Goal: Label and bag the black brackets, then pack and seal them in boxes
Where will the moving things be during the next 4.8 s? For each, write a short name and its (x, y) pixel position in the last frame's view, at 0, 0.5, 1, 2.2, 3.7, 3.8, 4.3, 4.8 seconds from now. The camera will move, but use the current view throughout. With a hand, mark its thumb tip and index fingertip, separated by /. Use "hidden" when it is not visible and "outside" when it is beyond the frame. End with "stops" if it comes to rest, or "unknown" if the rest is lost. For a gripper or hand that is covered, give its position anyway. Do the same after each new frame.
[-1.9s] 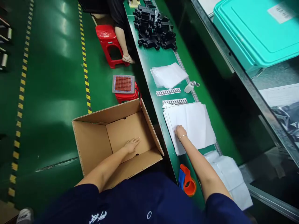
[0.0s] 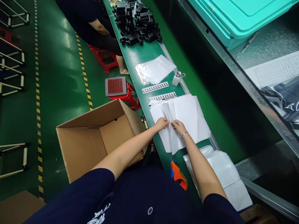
left hand: (168, 123)/(169, 124) (169, 123)/(170, 124) (164, 120)/(164, 117) (177, 116)/(178, 118) (163, 129)/(164, 129) (164, 129)/(165, 130) (162, 127)/(163, 127) (165, 113)/(169, 118)
right hand: (172, 122)/(172, 124) (172, 123)/(171, 124) (174, 123)/(173, 124) (163, 136)/(162, 135) (166, 128)/(167, 130) (165, 128)/(167, 130) (169, 129)/(168, 131) (178, 130)/(177, 123)

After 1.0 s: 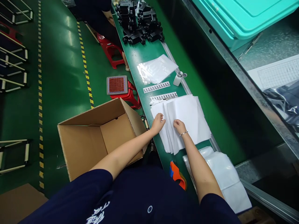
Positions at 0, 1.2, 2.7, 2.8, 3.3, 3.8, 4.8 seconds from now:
white foam sheet: (190, 123) (189, 122) (185, 122) (185, 121) (186, 122) (188, 123) (158, 114)
left hand: (164, 120)/(165, 117) (178, 116)/(178, 118) (163, 128)/(164, 129) (164, 129)/(165, 130) (162, 127)/(163, 127) (165, 113)/(169, 118) (129, 108)/(133, 103)
right hand: (174, 123)/(173, 124) (163, 135)/(162, 135) (166, 128)/(167, 130) (165, 128)/(167, 130) (170, 129)/(169, 131) (178, 130)/(178, 123) (184, 135)/(182, 132)

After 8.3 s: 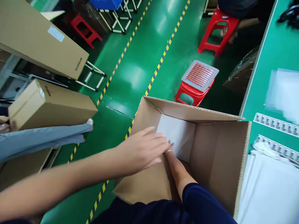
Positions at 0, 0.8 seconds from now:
left hand: (158, 155)/(167, 147) (134, 155)/(135, 139)
right hand: (163, 150)/(164, 144) (170, 136)/(172, 133)

